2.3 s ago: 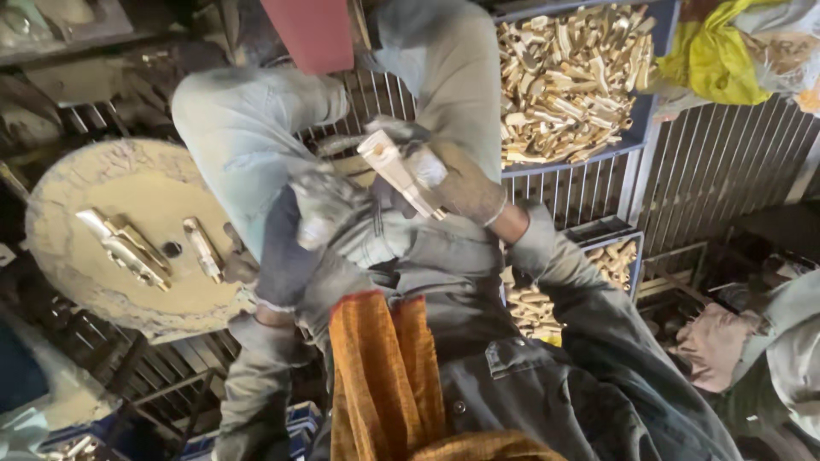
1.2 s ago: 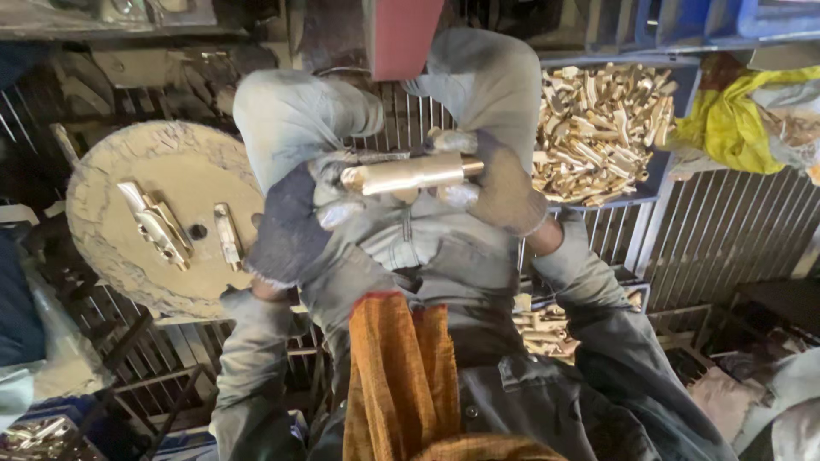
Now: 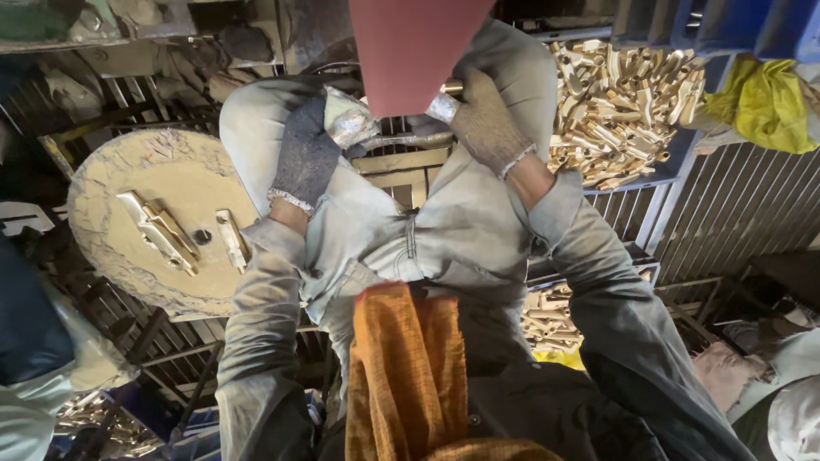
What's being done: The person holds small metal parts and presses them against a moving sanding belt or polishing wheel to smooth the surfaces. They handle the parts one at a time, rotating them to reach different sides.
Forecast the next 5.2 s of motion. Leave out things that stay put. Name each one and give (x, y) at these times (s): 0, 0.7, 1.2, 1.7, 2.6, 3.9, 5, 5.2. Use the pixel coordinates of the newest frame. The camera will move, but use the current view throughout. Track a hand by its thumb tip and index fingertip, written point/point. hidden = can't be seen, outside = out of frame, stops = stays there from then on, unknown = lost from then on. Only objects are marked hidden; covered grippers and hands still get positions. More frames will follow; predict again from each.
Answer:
brass handle piece with pin: (429, 95) (418, 224) (420, 227) (419, 237) (418, 116) (417, 103) (387, 265) (405, 251)
left hand: (356, 117)/(358, 109) (359, 235)/(352, 196) (362, 248)/(351, 203) (361, 253)/(350, 209) (365, 139)/(358, 126) (363, 118)/(367, 109) (361, 241)/(382, 212) (367, 241)/(387, 215)
right hand: (418, 90)/(425, 82) (446, 243)/(446, 190) (448, 253)/(451, 195) (446, 264)/(456, 198) (429, 131)/(448, 89) (418, 101)/(428, 76) (410, 313)/(395, 255) (410, 313)/(400, 259)

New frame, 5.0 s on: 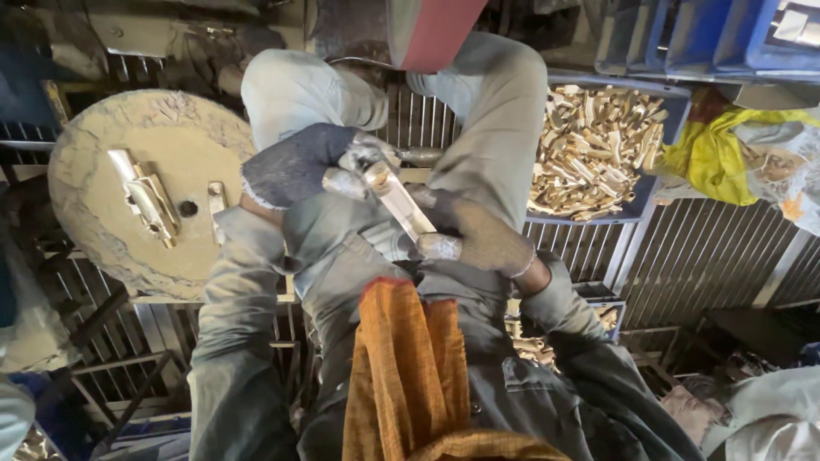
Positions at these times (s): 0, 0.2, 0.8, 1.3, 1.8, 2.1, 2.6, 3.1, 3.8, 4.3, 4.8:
brass handle piece with pin: (400, 202) (416, 195) (412, 114) (416, 102) (414, 103) (411, 180) (413, 182) (411, 134) (410, 123) (404, 128) (526, 207)
left hand: (381, 168)/(403, 145) (384, 175)/(404, 155) (383, 112)/(395, 93) (388, 89)/(396, 71) (391, 96)/(398, 77) (389, 174)/(411, 139) (412, 205)/(418, 156) (409, 142)/(403, 108) (400, 107)/(394, 94) (405, 107)/(403, 96) (402, 195)/(394, 162)
right hand: (416, 257)/(406, 200) (416, 256)/(409, 206) (409, 142)/(400, 134) (409, 97)/(396, 98) (410, 112)/(399, 105) (415, 223)/(408, 182) (423, 216)/(419, 166) (406, 168)/(410, 143) (393, 135)/(401, 120) (390, 142)/(393, 131) (470, 210)/(471, 190)

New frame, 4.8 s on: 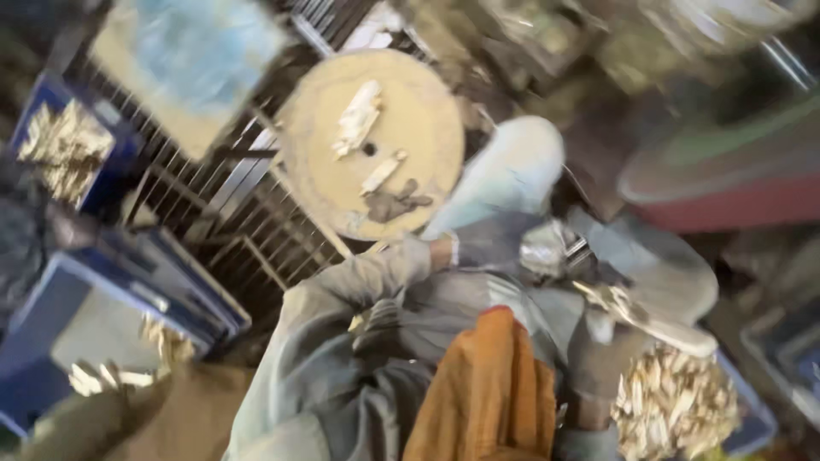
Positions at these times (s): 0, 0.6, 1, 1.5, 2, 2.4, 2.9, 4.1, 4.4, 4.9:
brass handle piece with pin: (647, 320) (544, 235) (546, 257) (557, 227) (615, 203) (640, 174) (647, 162) (643, 157) (645, 153) (637, 161)
left hand: (555, 241)/(562, 211) (490, 227)/(503, 207) (513, 241)/(526, 211) (491, 175)/(513, 158) (596, 190)/(608, 170) (585, 185)/(610, 165) (610, 151)/(622, 143) (591, 172)/(611, 143) (587, 172)/(612, 147) (591, 180)/(607, 154)
right hand: (582, 288)/(593, 273) (546, 262)/(552, 239) (557, 276)/(548, 284) (550, 267)/(584, 236) (599, 256)/(635, 243) (635, 204)/(655, 220) (647, 171)/(657, 198) (639, 171)/(654, 186) (644, 178)/(651, 181) (634, 191)/(656, 194)

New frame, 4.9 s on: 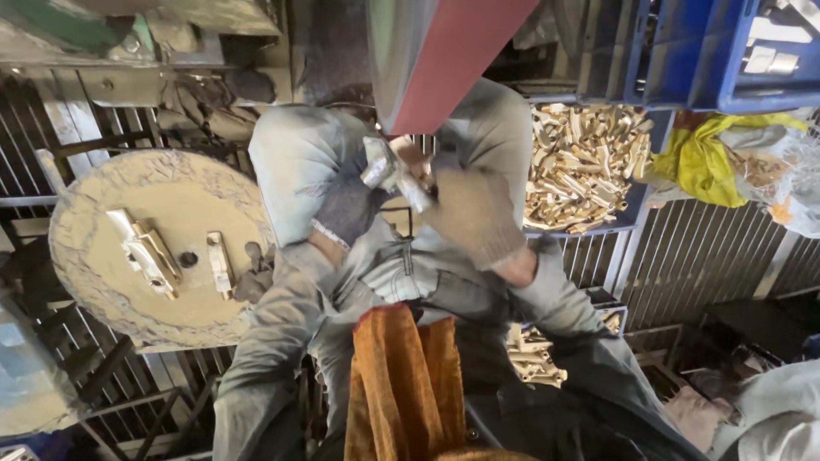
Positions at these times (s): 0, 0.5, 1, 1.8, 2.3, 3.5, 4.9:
brass handle piece with pin: (410, 156) (407, 162) (403, 244) (448, 242) hidden hidden hidden
brass handle piece with pin: (149, 265) (149, 265) (149, 265) (149, 265) (149, 265) (160, 268) (416, 275)
left hand: (395, 188)/(390, 159) (391, 187)/(391, 158) (379, 251)/(386, 214) (414, 268)/(416, 238) (410, 249)/(416, 232) (177, 289)/(141, 289) (360, 279)/(379, 258)
right hand: (418, 195)/(438, 181) (415, 190)/(434, 181) (424, 294)/(445, 256) (483, 281)/(500, 253) (723, 170)/(750, 162) (526, 211)/(534, 197) (428, 306)/(409, 259)

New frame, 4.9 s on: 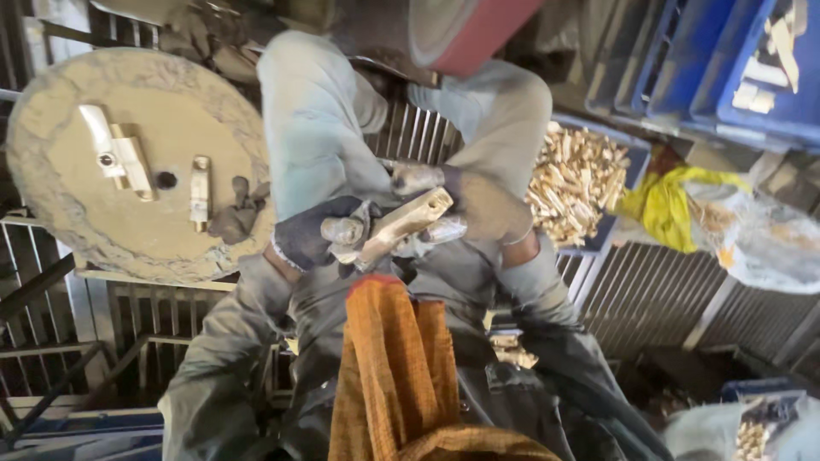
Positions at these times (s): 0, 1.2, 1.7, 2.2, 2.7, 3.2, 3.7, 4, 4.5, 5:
brass handle piece with pin: (404, 224) (466, 88) (466, 62) (471, 56) (511, 124) (434, 175) (447, 169) (449, 163) (449, 71) (458, 64)
left hand: (357, 193)/(378, 181) (432, 123)/(414, 92) (429, 93)/(422, 80) (420, 86)/(422, 81) (450, 165)/(441, 117) (381, 179)/(374, 156) (390, 172)/(388, 154) (400, 179)/(392, 130) (398, 92)/(396, 72) (399, 70)/(394, 59)
right hand: (423, 237)/(410, 186) (473, 102)/(488, 71) (473, 52)/(492, 37) (481, 26)/(478, 29) (527, 137)/(502, 109) (437, 187)/(435, 143) (449, 198)/(455, 154) (457, 196)/(465, 146) (457, 93)/(466, 69) (450, 72)/(463, 73)

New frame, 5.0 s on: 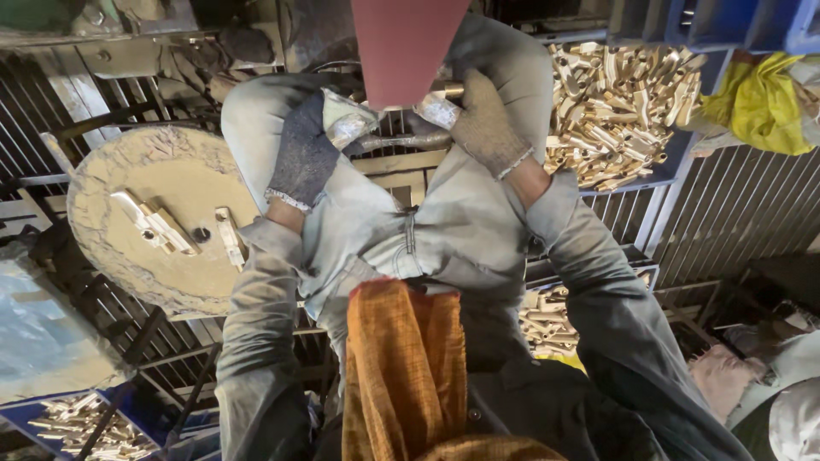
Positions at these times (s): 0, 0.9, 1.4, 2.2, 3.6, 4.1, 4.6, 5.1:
brass handle piece with pin: (420, 100) (416, 186) (417, 186) (412, 100) (395, 108) (379, 239) (397, 222) (386, 153)
left hand: (359, 122)/(354, 108) (361, 201)/(353, 161) (367, 209)/(357, 170) (361, 116)/(365, 105) (349, 123)/(355, 109) (344, 220)/(361, 187) (363, 220)/(376, 193) (361, 151)/(378, 125)
right hand: (417, 102)/(438, 89) (445, 205)/(448, 155) (446, 203)/(444, 158) (421, 108)/(436, 81) (403, 105)/(414, 81) (405, 283)/(392, 233) (397, 286)/(390, 230) (382, 195)/(376, 172)

